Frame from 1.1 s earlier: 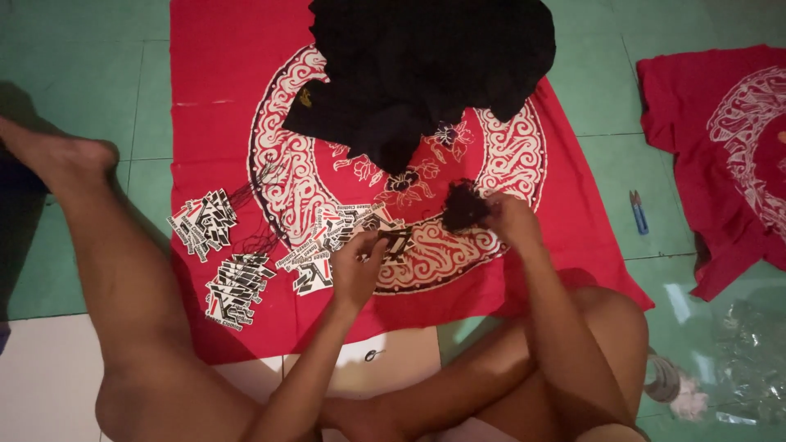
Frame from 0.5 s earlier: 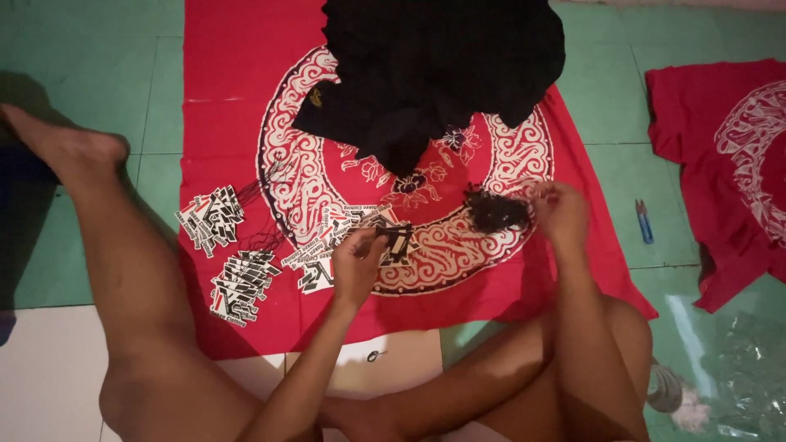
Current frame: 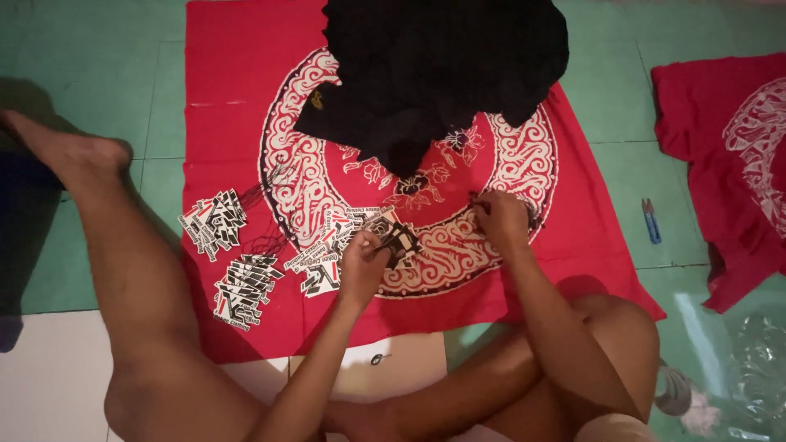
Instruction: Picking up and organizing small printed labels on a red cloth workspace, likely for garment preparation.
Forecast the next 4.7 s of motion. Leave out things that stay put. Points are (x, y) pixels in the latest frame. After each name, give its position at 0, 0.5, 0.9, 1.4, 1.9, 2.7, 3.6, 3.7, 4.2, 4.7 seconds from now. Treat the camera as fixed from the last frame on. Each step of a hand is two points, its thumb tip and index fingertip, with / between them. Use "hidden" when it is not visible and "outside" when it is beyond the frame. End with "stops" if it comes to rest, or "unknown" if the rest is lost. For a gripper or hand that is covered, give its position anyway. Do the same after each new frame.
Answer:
black printed hang tag: (394, 239) (388, 236) (385, 232) (391, 240) (382, 229) (376, 218) (384, 226) (386, 227) (385, 234) (369, 231)
single black tag string: hidden (507, 185) (524, 182) (523, 172) (502, 193) (409, 225) stops
left hand: (389, 254)/(383, 246) (384, 248)/(377, 242) (396, 252)/(375, 223) (401, 257)/(393, 232) (399, 254)/(398, 248) (389, 233)/(382, 225) (410, 239)/(399, 229) (410, 240)/(398, 231) (404, 245)/(396, 240) (393, 238)/(384, 231)
right hand: (475, 208)/(476, 200) (510, 180)/(515, 174) (544, 176)/(548, 168) (523, 187)/(524, 163) (498, 193)/(493, 199) (411, 233)/(410, 228) (412, 230)/(415, 227) (411, 232)/(415, 231) (411, 230)/(415, 229) (418, 229)/(417, 229)

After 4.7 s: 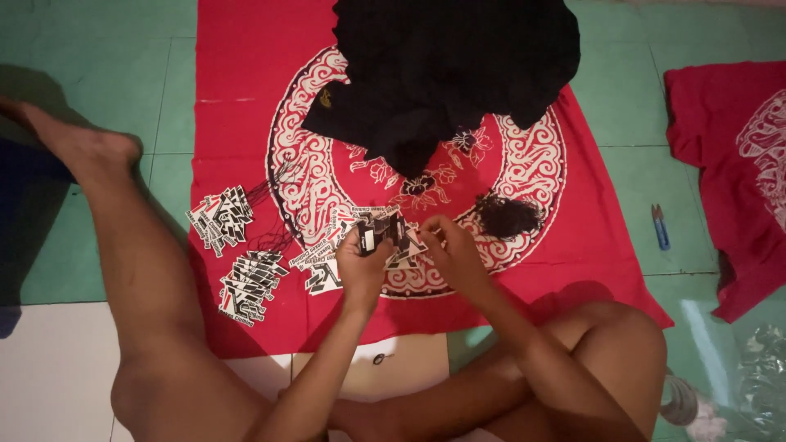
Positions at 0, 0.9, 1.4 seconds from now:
left hand: (397, 240)/(388, 233) (401, 250)/(407, 241) (385, 235)/(386, 236)

